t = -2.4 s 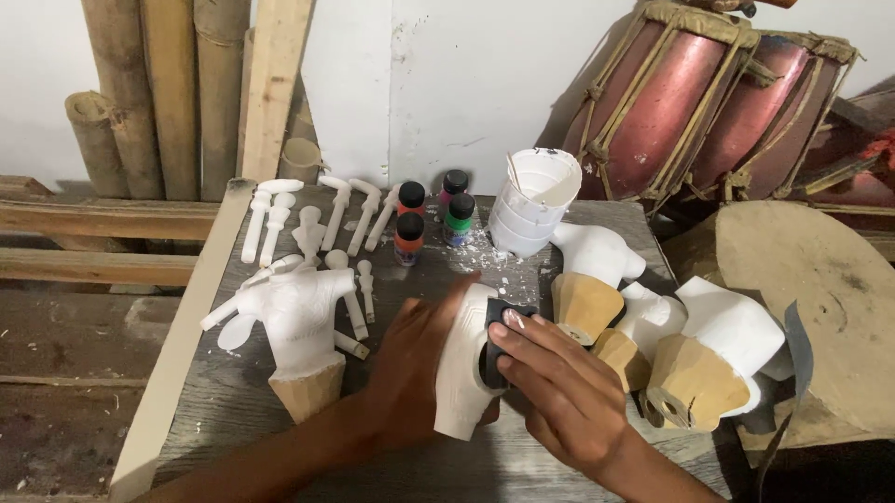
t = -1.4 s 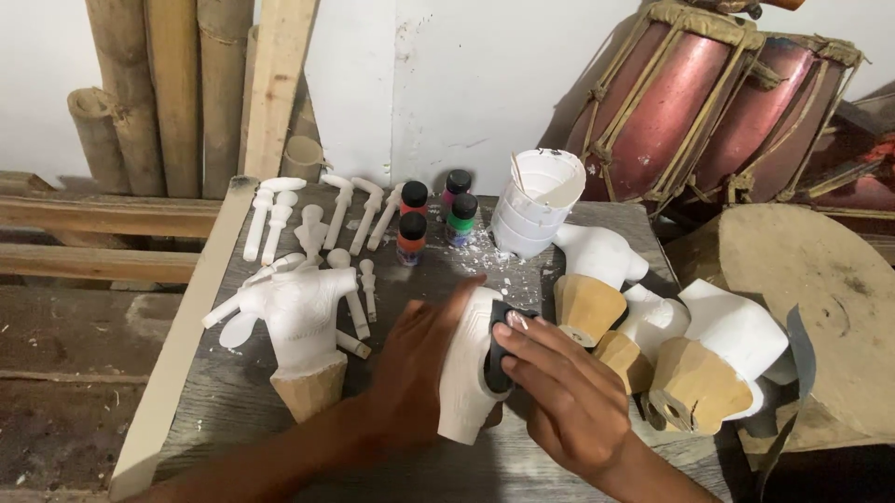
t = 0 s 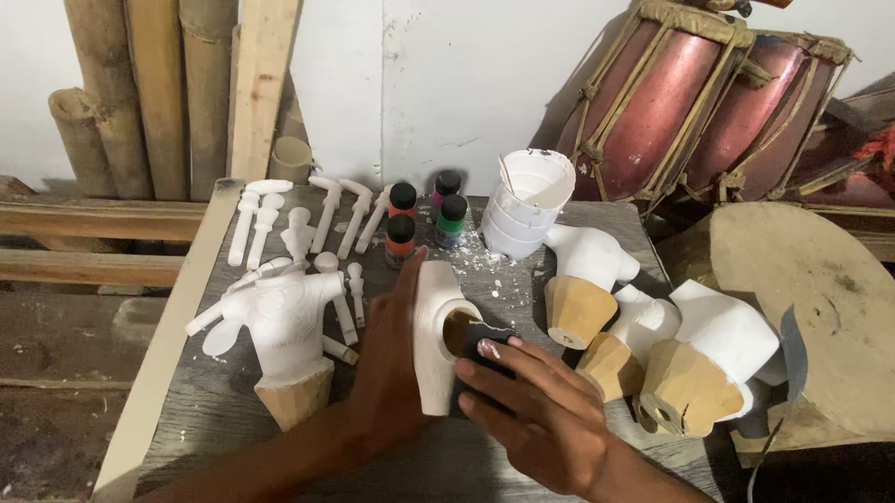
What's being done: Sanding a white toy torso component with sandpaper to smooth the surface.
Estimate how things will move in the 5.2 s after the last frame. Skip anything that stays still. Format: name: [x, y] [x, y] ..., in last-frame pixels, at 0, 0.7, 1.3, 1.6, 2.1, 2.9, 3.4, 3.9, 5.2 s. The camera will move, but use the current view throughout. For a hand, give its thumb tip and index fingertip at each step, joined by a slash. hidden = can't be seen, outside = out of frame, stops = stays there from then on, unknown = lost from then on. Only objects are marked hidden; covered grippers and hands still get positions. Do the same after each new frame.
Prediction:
white toy torso with neck hole: [439, 338] [463, 379] [440, 347] [446, 352] [453, 366] [453, 368] [442, 351] [451, 369] [438, 348]
left hand: [468, 346]/[443, 265] [499, 384]/[476, 296] [469, 349]/[435, 259] [471, 345]/[452, 270] [494, 391]/[447, 277] [481, 386]/[454, 282] [478, 345]/[450, 273] [486, 394]/[453, 276] [458, 349]/[420, 262]
right hand: [470, 399]/[460, 394] [508, 385]/[480, 365] [479, 383]/[472, 377] [498, 438]/[470, 411] [502, 374]/[489, 360] [480, 391]/[482, 365] [496, 444]/[461, 413] [487, 380]/[478, 372] [520, 394]/[484, 374]

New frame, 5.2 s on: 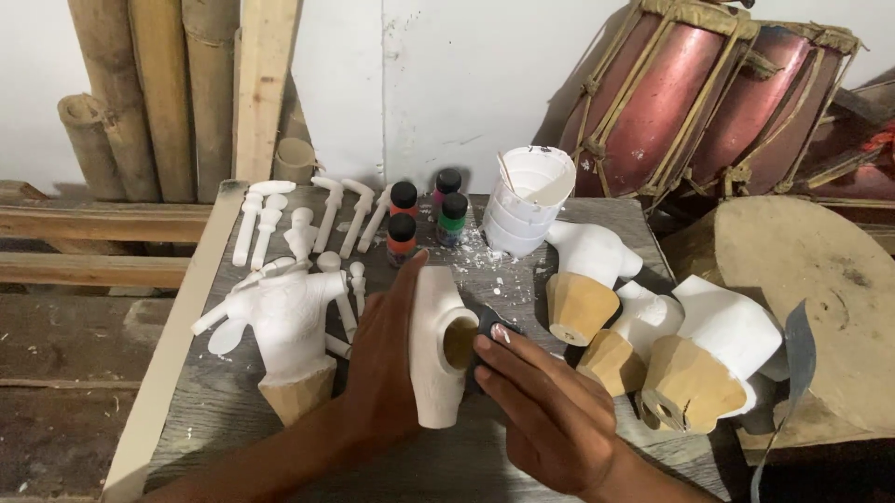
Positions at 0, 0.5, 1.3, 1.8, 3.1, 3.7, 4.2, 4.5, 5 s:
white toy torso with neck hole: [438, 345] [444, 346] [442, 347] [451, 369] [454, 377] [445, 357] [449, 368] [444, 357] [448, 357]
small dark sandpaper piece: [488, 327] [473, 368] [494, 344] [472, 361] [491, 348] [485, 369] [499, 345] [497, 349] [476, 376]
left hand: [458, 346]/[419, 260] [458, 354]/[437, 270] [458, 340]/[422, 265] [466, 363]/[449, 286] [483, 381]/[448, 291] [458, 364]/[430, 272] [470, 371]/[444, 280] [463, 364]/[429, 267] [463, 369]/[446, 277]
right hand: [517, 390]/[480, 371] [482, 437]/[450, 419] [478, 381]/[484, 370] [482, 422]/[465, 400] [497, 387]/[478, 379] [486, 436]/[462, 419] [515, 389]/[489, 365] [504, 405]/[484, 377] [478, 430]/[453, 422]

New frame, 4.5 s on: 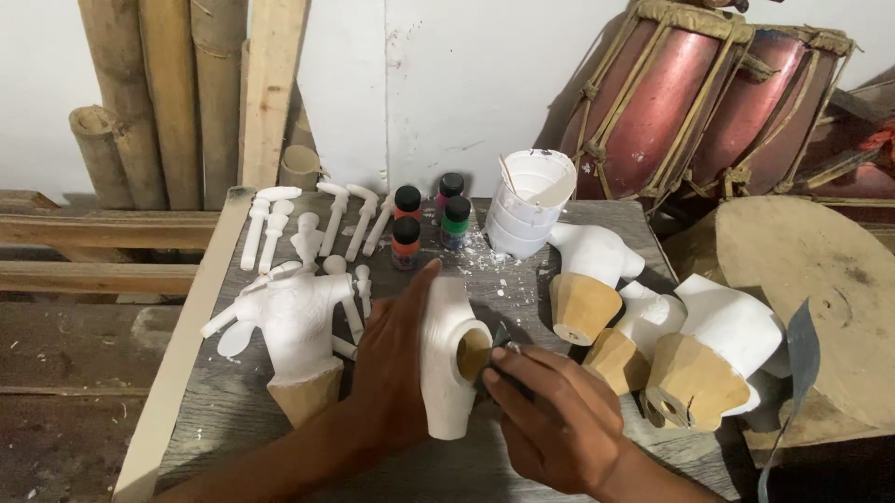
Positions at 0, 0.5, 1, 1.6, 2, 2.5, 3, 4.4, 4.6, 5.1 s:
small dark sandpaper piece: [502, 345] [482, 372] [502, 354] [478, 369] [502, 339] [502, 346] [488, 345] [510, 344] [504, 345] [480, 362]
left hand: [468, 363]/[434, 267] [468, 368]/[451, 277] [474, 356]/[430, 276] [466, 358]/[442, 271] [482, 367]/[443, 283] [467, 357]/[434, 271] [476, 368]/[453, 292] [483, 368]/[445, 280] [474, 356]/[435, 271] [444, 363]/[440, 276]
right hand: [509, 400]/[489, 373] [484, 425]/[459, 417] [519, 378]/[495, 353] [479, 430]/[449, 415] [500, 386]/[489, 359] [499, 396]/[482, 377] [479, 376]/[485, 360] [520, 373]/[496, 353] [517, 381]/[496, 358] [478, 414]/[454, 411]

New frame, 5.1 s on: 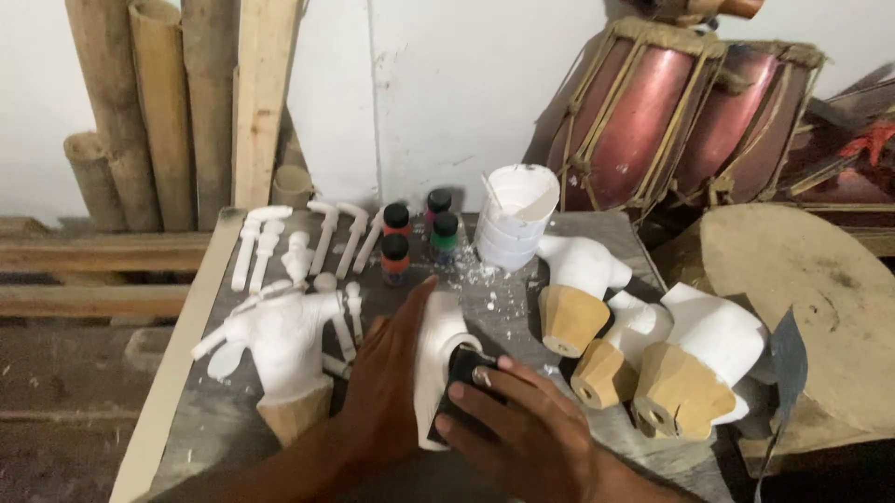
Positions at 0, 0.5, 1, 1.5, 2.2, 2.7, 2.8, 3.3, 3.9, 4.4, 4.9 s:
small dark sandpaper piece: [468, 374] [472, 361] [486, 380] [468, 382] [491, 368] [466, 384] [465, 386] [487, 362] [473, 352] [487, 366] [463, 374]
left hand: [435, 377]/[428, 290] [469, 382]/[436, 293] [447, 376]/[418, 280] [446, 391]/[433, 292] [454, 374]/[419, 287] [435, 369]/[428, 297] [453, 376]/[438, 300] [448, 364]/[411, 281] [453, 367]/[434, 294] [448, 371]/[419, 277] [471, 383]/[445, 301]
right hand: [468, 426]/[443, 424] [492, 392]/[464, 374] [487, 416]/[463, 393] [459, 435]/[445, 427] [500, 422]/[471, 389] [458, 439]/[443, 431] [474, 436]/[445, 429] [494, 415]/[469, 384] [481, 390]/[460, 377] [481, 410]/[467, 395] [481, 440]/[449, 414]

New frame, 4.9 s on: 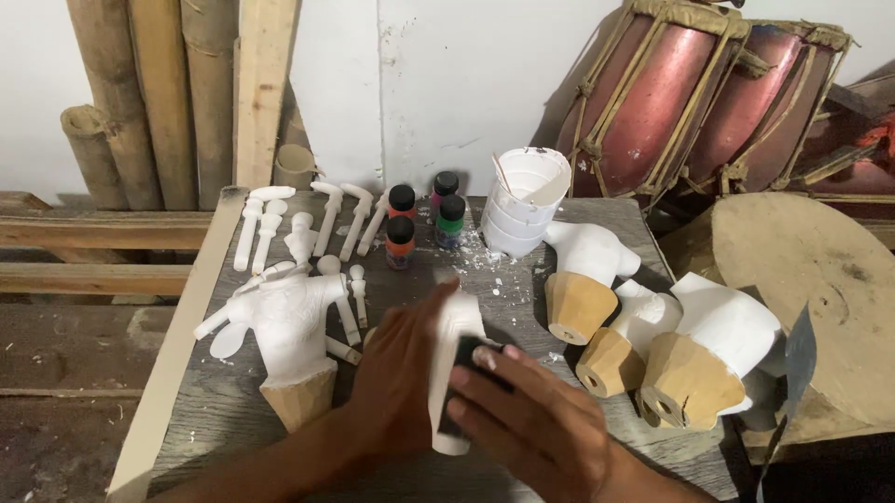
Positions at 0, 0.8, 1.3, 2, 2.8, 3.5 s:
white toy torso with neck hole: [450, 361] [441, 349] [444, 366] [447, 365] [440, 350] [451, 382]
small dark sandpaper piece: [468, 365] [472, 362] [492, 336] [467, 372] [484, 374] [481, 370]
left hand: [475, 373]/[450, 289] [449, 353]/[425, 266] [464, 362]/[426, 279] [465, 380]/[442, 284] [448, 346]/[424, 265] [479, 396]/[454, 296]
right hand: [486, 432]/[454, 405] [481, 431]/[454, 410] [513, 376]/[484, 355] [486, 437]/[453, 414] [498, 460]/[458, 419] [493, 440]/[467, 413]

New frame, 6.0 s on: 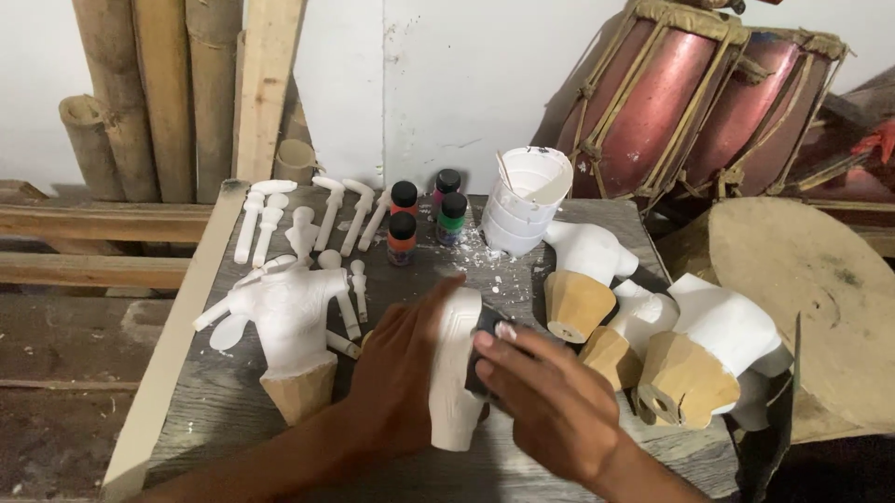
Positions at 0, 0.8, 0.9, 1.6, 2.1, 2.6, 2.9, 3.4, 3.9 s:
white toy torso with neck hole: [454, 367] [450, 360] [454, 360] [450, 342] [444, 335] [446, 343] [440, 338] [445, 342] [447, 343]
small dark sandpaper piece: [485, 340] [543, 305] [547, 305] [541, 320] [560, 358] [496, 350] [492, 339] [505, 361] [517, 352]
left hand: [452, 384]/[451, 294] [479, 391]/[434, 265] [484, 390]/[440, 271] [497, 388]/[424, 255] [474, 362]/[472, 301] [440, 335]/[444, 333] [435, 326]/[428, 335] [449, 336]/[444, 338] [450, 335]/[425, 355]
right hand: [525, 390]/[510, 348] [568, 308]/[572, 284] [568, 311]/[584, 275] [545, 344]/[580, 315] [549, 367]/[595, 374] [485, 380]/[498, 350] [471, 394]/[489, 340] [507, 400]/[496, 350] [531, 371]/[505, 342]

